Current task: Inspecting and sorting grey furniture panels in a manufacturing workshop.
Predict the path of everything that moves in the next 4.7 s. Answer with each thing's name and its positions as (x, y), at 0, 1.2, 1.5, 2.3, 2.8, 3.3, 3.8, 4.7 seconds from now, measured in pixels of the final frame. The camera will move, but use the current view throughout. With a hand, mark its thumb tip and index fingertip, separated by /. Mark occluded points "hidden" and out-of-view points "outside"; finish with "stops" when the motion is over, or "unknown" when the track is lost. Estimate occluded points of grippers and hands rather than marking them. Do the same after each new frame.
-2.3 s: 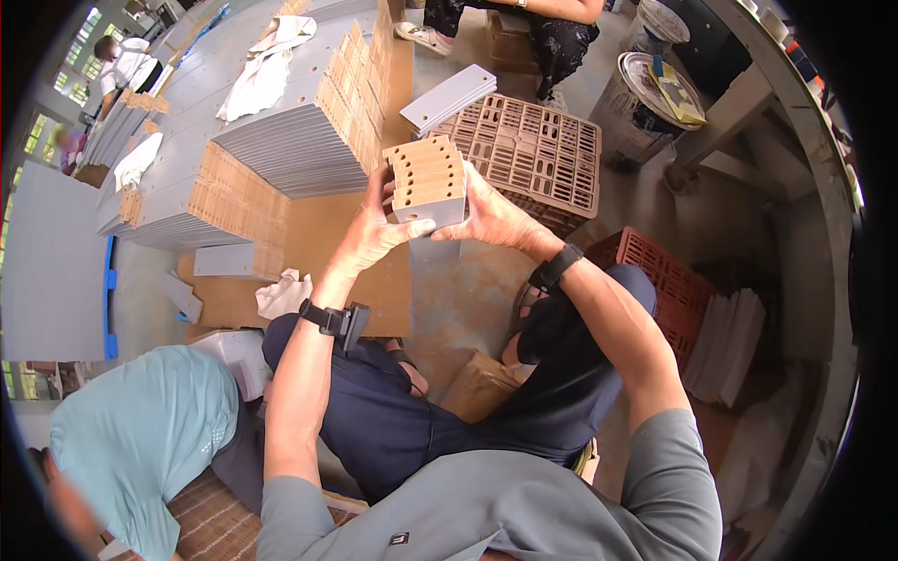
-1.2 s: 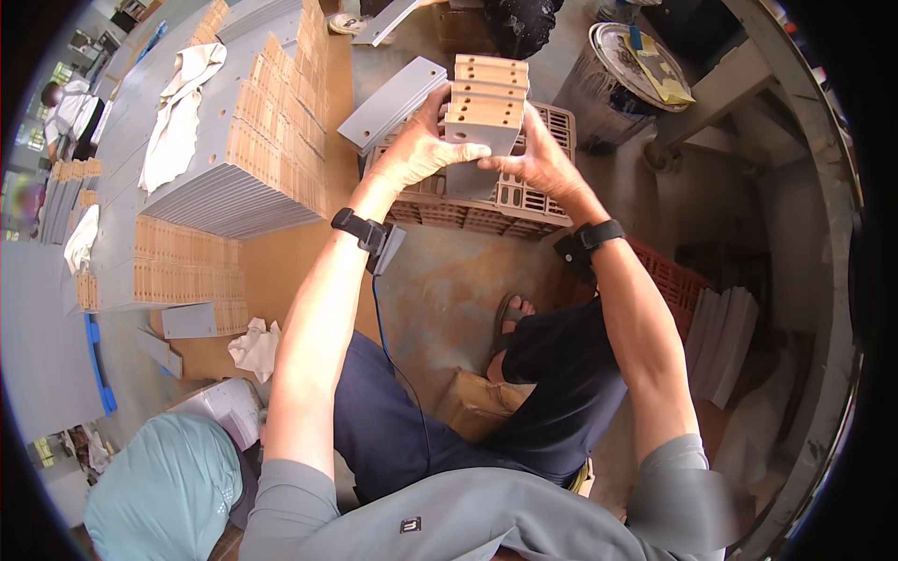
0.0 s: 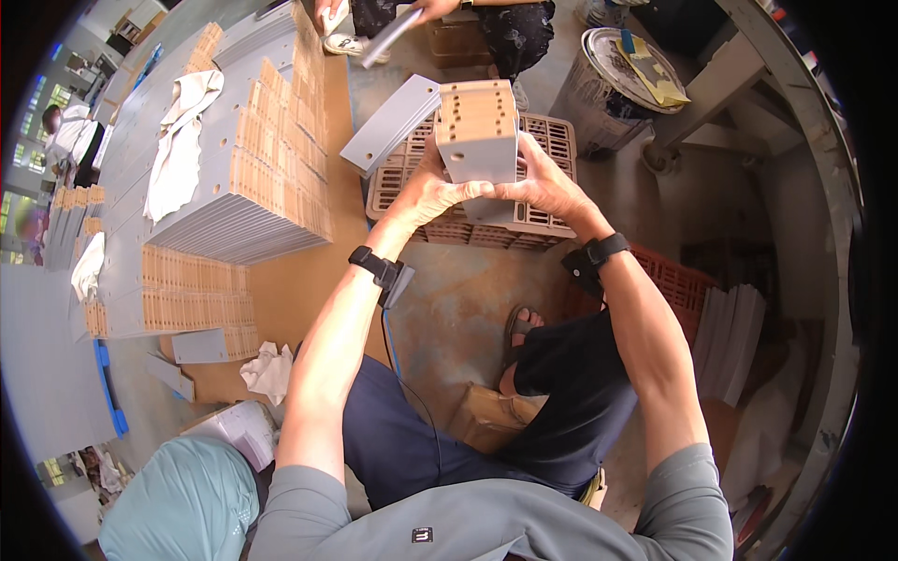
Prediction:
stack of grey panels: (478, 147) (485, 114) (478, 120) (483, 122) (476, 130) (438, 204) (372, 316) (352, 320)
left hand: (495, 199)/(474, 133) (465, 201)/(473, 238) (479, 169)/(439, 96) (497, 174)/(475, 120) (483, 186)/(461, 132) (456, 230)/(418, 179) (370, 312)/(363, 314) (385, 327)/(326, 320)
right hand: (489, 196)/(498, 127) (494, 118)/(519, 85) (471, 160)/(505, 93) (478, 168)/(505, 96) (470, 182)/(493, 110) (448, 216)/(450, 181) (359, 309)/(377, 308) (391, 336)/(380, 323)

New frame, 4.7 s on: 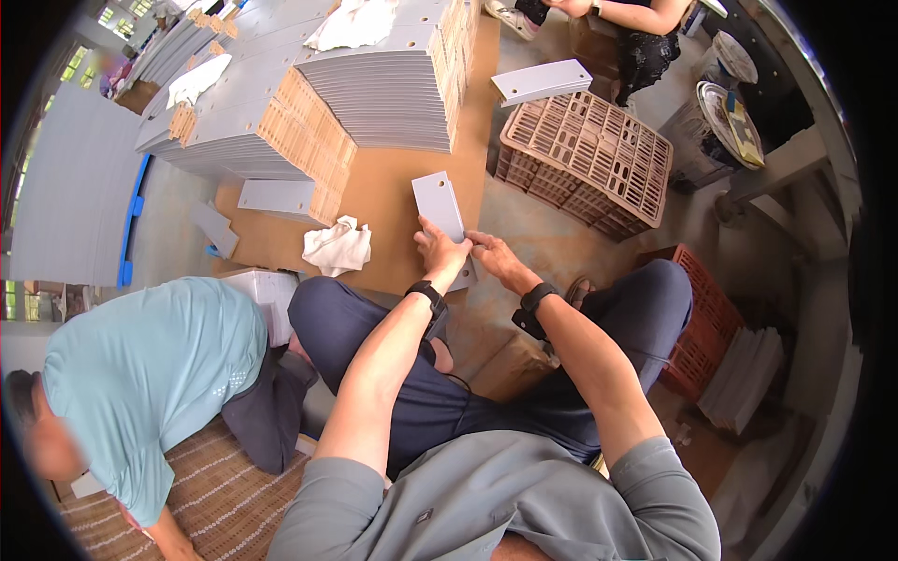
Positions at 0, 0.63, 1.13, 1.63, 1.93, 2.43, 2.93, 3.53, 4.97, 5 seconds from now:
grey panel: hidden (472, 201) (589, 184) (597, 177) (667, 191) (704, 270) (700, 314) (711, 314) stops
grey panel: hidden hidden hidden hidden hidden hidden (428, 225) (424, 207) (625, 165) (637, 160)
left hand: (469, 244)/(416, 217) (482, 220)/(461, 194) (549, 264)/(548, 236) (559, 286)/(563, 263) (547, 270)/(550, 248) (498, 235)/(493, 213) (439, 229)/(418, 203) (450, 231)/(404, 208) (532, 234)/(514, 213) (529, 234)/(513, 213)
right hand: (476, 250)/(466, 238) (484, 246)/(475, 222) (577, 223)/(612, 194) (587, 217)/(601, 203) (660, 206)/(651, 196) (711, 290)/(705, 288) (701, 335)/(701, 331) (738, 266)/(737, 250) (636, 188)/(621, 184) (658, 183)/(634, 176)

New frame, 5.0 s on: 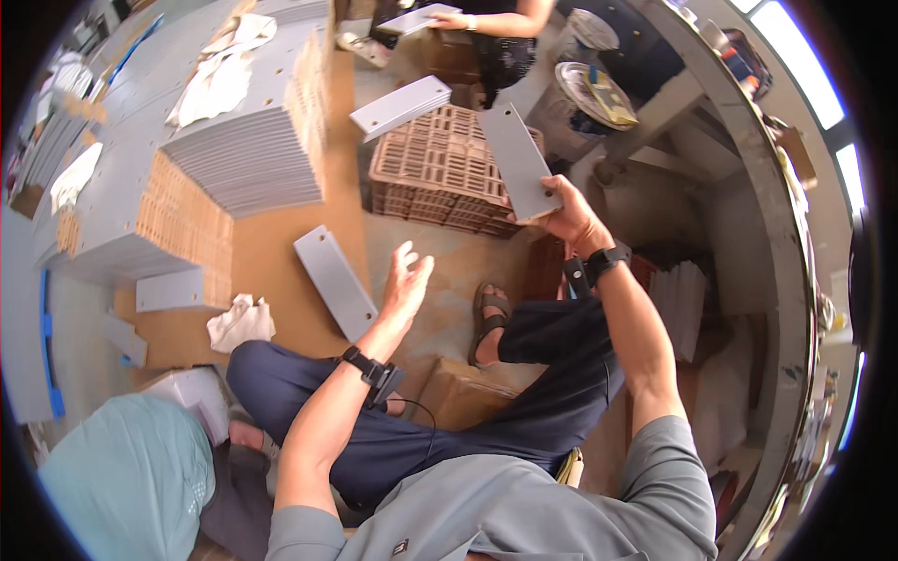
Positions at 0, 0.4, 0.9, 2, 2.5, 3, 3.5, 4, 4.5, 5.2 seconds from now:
grey panel: (519, 161) (632, 222) (613, 283) hidden hidden hidden hidden hidden hidden hidden
grey panel: hidden hidden (325, 272) (466, 204) (495, 196) (631, 222) (620, 289) hidden hidden hidden
grey panel: hidden hidden hidden hidden hidden hidden (338, 272) (410, 254) (470, 186) (593, 162)
left hand: (428, 261)/(407, 244) (424, 261)/(404, 243) (357, 286)/(318, 274) (451, 283)/(432, 269) (453, 288)/(441, 274) (411, 278)/(394, 261) (372, 304)/(331, 298) (418, 276)/(422, 269) (452, 286)/(447, 279) (441, 285)/(436, 274)
right hand: (545, 178)/(519, 177) (654, 257)/(646, 251) (645, 294)/(637, 304) (449, 229)/(482, 187) (485, 195)/(491, 192) (647, 233)/(644, 223) (640, 288)/(642, 283) (516, 260)/(520, 224) (460, 224)/(490, 179) (621, 169)/(581, 153)

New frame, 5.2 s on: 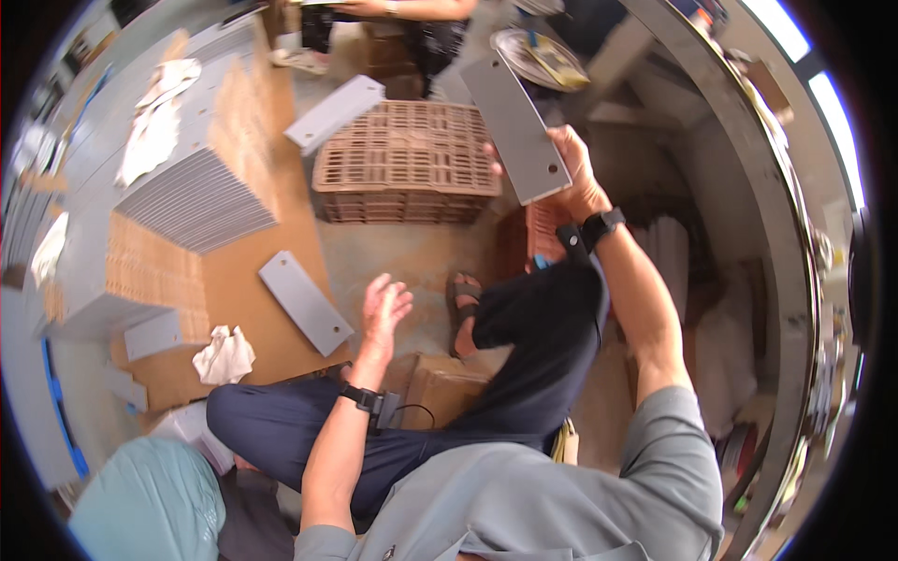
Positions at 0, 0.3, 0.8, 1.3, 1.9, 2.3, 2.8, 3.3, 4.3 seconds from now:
grey panel: (516, 128) (603, 190) (608, 242) hidden hidden hidden hidden hidden hidden
grey panel: hidden hidden (307, 286) (289, 284) (397, 171) (428, 173) (586, 174) (583, 244) hidden
grey panel: hidden hidden hidden hidden hidden hidden hidden (290, 302) (380, 226)
left hand: (390, 287)/(387, 276) (374, 296)/(371, 286) (348, 308)/(299, 315) (335, 304)/(305, 312) (381, 286)/(374, 276) (401, 276)/(388, 265) (348, 291)/(333, 278) (330, 325)/(285, 330) (388, 292)/(377, 277)
right hand: (549, 128)/(501, 121) (620, 208)/(611, 191) (622, 246)/(621, 234) (449, 199)/(442, 161) (398, 203)/(415, 153) (427, 185)/(428, 184) (603, 181)/(598, 173) (594, 255)/(602, 250) (373, 264)/(396, 213)

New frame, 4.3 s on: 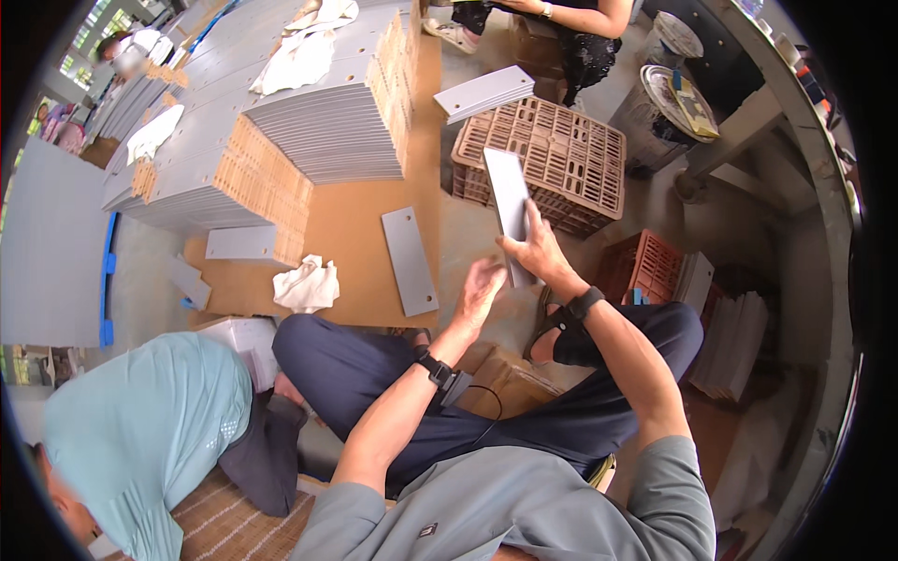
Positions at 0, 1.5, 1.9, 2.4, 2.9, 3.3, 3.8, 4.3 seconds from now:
grey panel: (512, 213) (684, 299) hidden hidden hidden hidden hidden hidden
grey panel: (410, 261) (473, 235) (498, 224) (545, 172) (543, 180) (550, 177) (712, 253) (700, 310)
left hand: (501, 276)/(493, 260) (477, 287)/(450, 256) (511, 280)/(488, 249) (503, 260)/(496, 243) (498, 246)/(483, 228) (520, 236)/(523, 235) (548, 268)/(546, 249) (657, 255)/(647, 244)
right hand: (496, 246)/(529, 206) (696, 319)/(696, 323) (591, 251)/(595, 210) (535, 197)/(564, 160) (539, 186)/(529, 190) (564, 177)/(524, 172) (712, 246)/(702, 237) (698, 310)/(699, 302)

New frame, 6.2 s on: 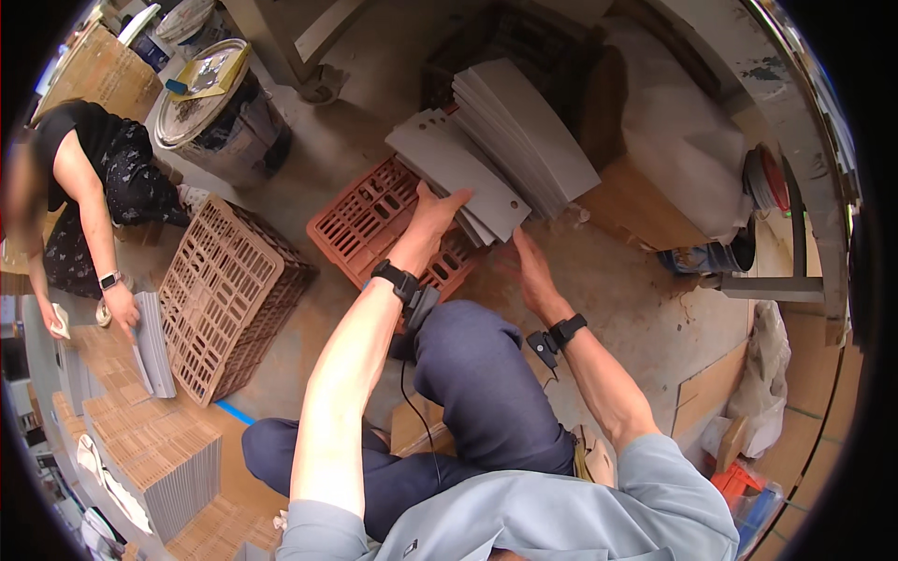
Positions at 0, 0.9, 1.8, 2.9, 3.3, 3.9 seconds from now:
pile of grey panels: (457, 175) (471, 170) (478, 171) (473, 182) (461, 196) (476, 192)
left hand: (468, 191)/(435, 183) (461, 171)/(431, 169) (416, 114)/(417, 120) (421, 129)/(409, 134) (407, 148)/(396, 151) (425, 137)/(404, 135)
right hand: (518, 232)/(505, 231) (520, 222)/(518, 223) (526, 217)/(518, 220) (510, 227)/(514, 226) (502, 239)/(506, 238) (508, 237)/(512, 233)

